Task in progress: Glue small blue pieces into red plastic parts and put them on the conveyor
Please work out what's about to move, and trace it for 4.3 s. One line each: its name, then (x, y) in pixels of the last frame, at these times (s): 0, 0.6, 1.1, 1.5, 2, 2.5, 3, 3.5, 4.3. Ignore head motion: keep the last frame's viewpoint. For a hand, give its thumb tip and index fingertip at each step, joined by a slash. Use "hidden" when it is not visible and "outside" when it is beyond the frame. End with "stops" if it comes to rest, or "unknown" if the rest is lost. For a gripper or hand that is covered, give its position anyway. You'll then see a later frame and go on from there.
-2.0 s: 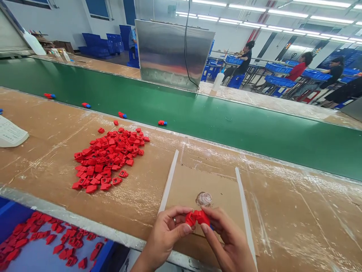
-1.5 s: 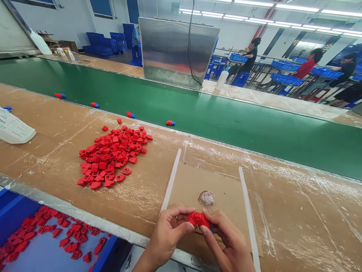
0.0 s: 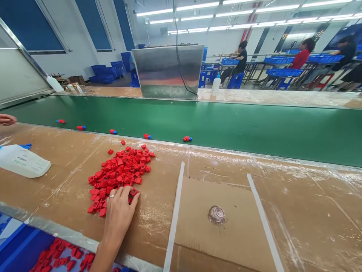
red and blue plastic part: (188, 139) (188, 139) (200, 144) (238, 180) (230, 220) (225, 222) (208, 238) (204, 243) (230, 254)
red plastic cap: (134, 193) (168, 206) (185, 218) (201, 230) (200, 236) (199, 235) (201, 238) (200, 241) (223, 251)
left hand: (138, 192)/(135, 191) (168, 214)/(171, 199) unknown

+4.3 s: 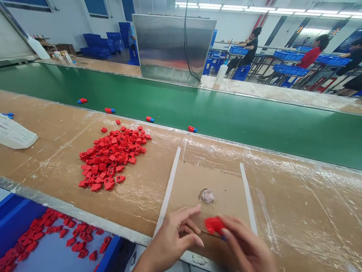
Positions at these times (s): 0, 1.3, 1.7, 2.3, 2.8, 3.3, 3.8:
red and blue plastic part: (192, 129) (204, 127) (219, 133) (226, 194) (216, 197) (212, 199) (192, 212)
red plastic cap: (120, 179) hidden hidden (188, 211) stops
right hand: (228, 231)/(217, 219) (204, 130)/(205, 128) (215, 138)/(222, 141) (230, 196)/(226, 190) (223, 200)/(219, 194) (221, 204)/(218, 198) (200, 217)/(198, 208)

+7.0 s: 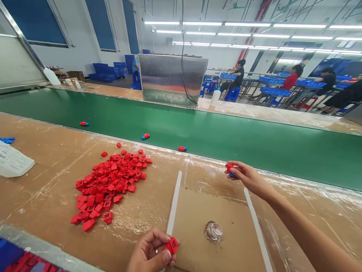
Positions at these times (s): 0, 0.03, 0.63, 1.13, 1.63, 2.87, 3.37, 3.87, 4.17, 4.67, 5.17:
red and blue plastic part: (230, 170) (233, 176) (237, 239) (231, 243) outside hidden hidden hidden hidden hidden hidden
red and blue plastic part: (182, 149) (182, 149) (182, 149) (182, 149) (182, 149) (182, 149) (182, 149) (182, 149) (231, 155) (270, 206) (258, 262)
red plastic cap: (172, 246) (174, 245) (192, 261) (203, 267) (203, 267) outside hidden hidden hidden hidden hidden
red plastic cap: (107, 218) (107, 218) (107, 218) (107, 218) (107, 218) (107, 218) (103, 218) (121, 215) (126, 219) (174, 240) (195, 257)
left hand: (172, 252)/(167, 243) (174, 252)/(169, 244) (195, 267)/(192, 245) outside/(206, 255) outside/(207, 254) outside (111, 211)/(110, 208) (123, 221)/(124, 210) (127, 224)/(129, 210) (177, 247)/(175, 229) (198, 265)/(201, 243)
right hand: (229, 164)/(225, 165) (232, 170)/(227, 170) (237, 237)/(230, 225) (233, 239)/(225, 230) (222, 271)/(216, 253) unknown

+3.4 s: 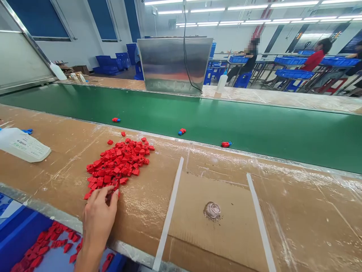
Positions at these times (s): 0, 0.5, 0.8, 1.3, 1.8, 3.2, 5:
red and blue plastic part: (226, 144) (226, 144) (230, 139) (251, 166) (238, 222) (196, 237) hidden
red plastic cap: (110, 196) (126, 195) (130, 198) (172, 213) (190, 228) (195, 234) hidden
left hand: (116, 190)/(115, 188) (127, 199)/(129, 190) (131, 202)/(132, 191) (174, 219)/(173, 205) (193, 234)/(196, 217) (196, 242)/(199, 225) unknown

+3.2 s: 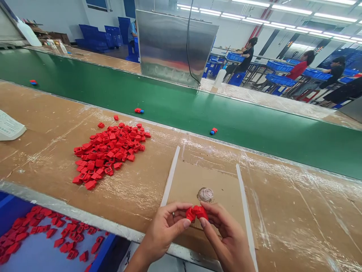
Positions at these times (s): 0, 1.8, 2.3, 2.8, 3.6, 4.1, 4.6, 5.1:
red and blue plastic part: (213, 131) (213, 131) (243, 127) (258, 132) (221, 196) (218, 196) (204, 213) (202, 217)
red plastic cap: (90, 184) hidden hidden (159, 195) (190, 211) (191, 212) (194, 216) (194, 217)

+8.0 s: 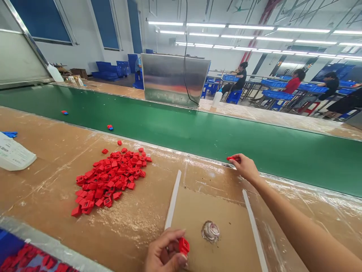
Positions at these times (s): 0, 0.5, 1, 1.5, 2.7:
red and blue plastic part: (232, 159) (235, 238) (227, 244) (225, 243) (188, 264)
red plastic cap: (184, 246) (187, 257) (188, 264) (188, 261) (185, 259)
left hand: (184, 257)/(185, 234) (192, 268)/(190, 245) outside/(192, 249) outside/(192, 248) (191, 265)/(193, 250)
right hand: (227, 157)/(229, 159) (239, 238)/(232, 225) (231, 242)/(226, 231) (231, 243)/(226, 230) (202, 267)/(199, 251)

